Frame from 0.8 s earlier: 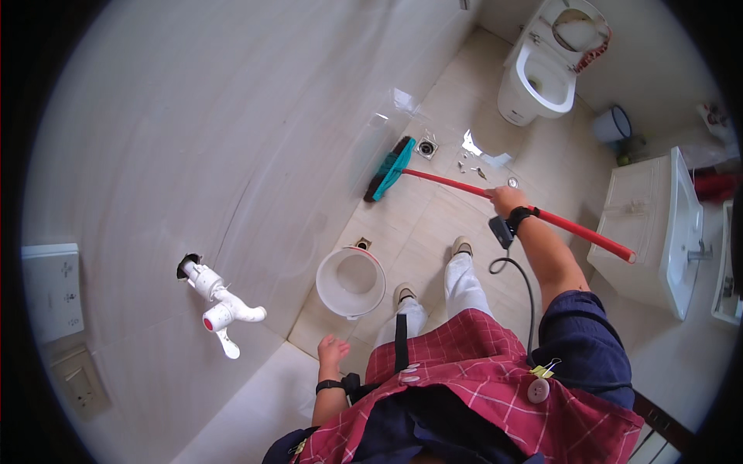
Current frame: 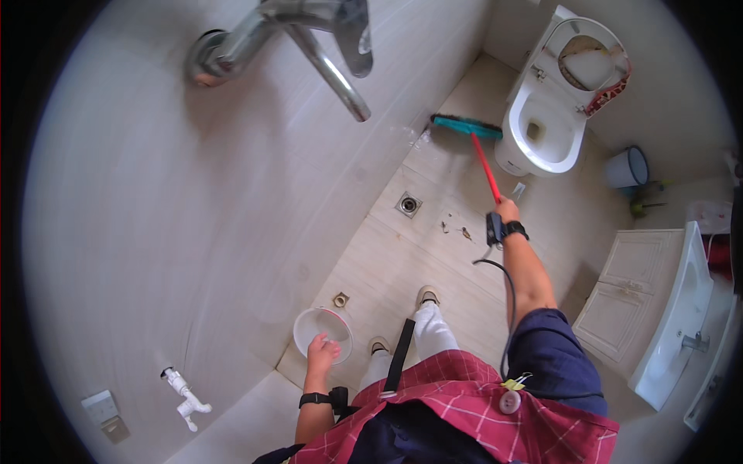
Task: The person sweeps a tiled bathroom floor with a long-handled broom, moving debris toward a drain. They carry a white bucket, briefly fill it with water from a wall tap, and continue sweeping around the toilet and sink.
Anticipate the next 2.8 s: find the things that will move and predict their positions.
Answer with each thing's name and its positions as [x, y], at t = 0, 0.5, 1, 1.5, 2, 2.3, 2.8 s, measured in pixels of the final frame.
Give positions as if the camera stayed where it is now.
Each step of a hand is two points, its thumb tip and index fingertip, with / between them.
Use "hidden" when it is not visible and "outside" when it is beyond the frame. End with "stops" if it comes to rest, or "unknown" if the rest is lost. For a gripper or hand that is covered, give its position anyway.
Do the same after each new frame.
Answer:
broom with red handle and teal head: [488, 173] [473, 217] [489, 261] [514, 120] [493, 103] [500, 131] [506, 167]
left hand: [332, 343]/[326, 335] [320, 354]/[317, 345] [229, 248]/[232, 245] [229, 253]/[232, 250] [202, 279]/[205, 277] [208, 278]/[212, 275] [216, 267]/[220, 266]
right hand: [498, 204]/[496, 199] [496, 266]/[495, 247] [538, 329]/[541, 321] [536, 183]/[536, 169] [490, 123]/[496, 119] [506, 175]/[510, 155] [532, 227]/[532, 204]

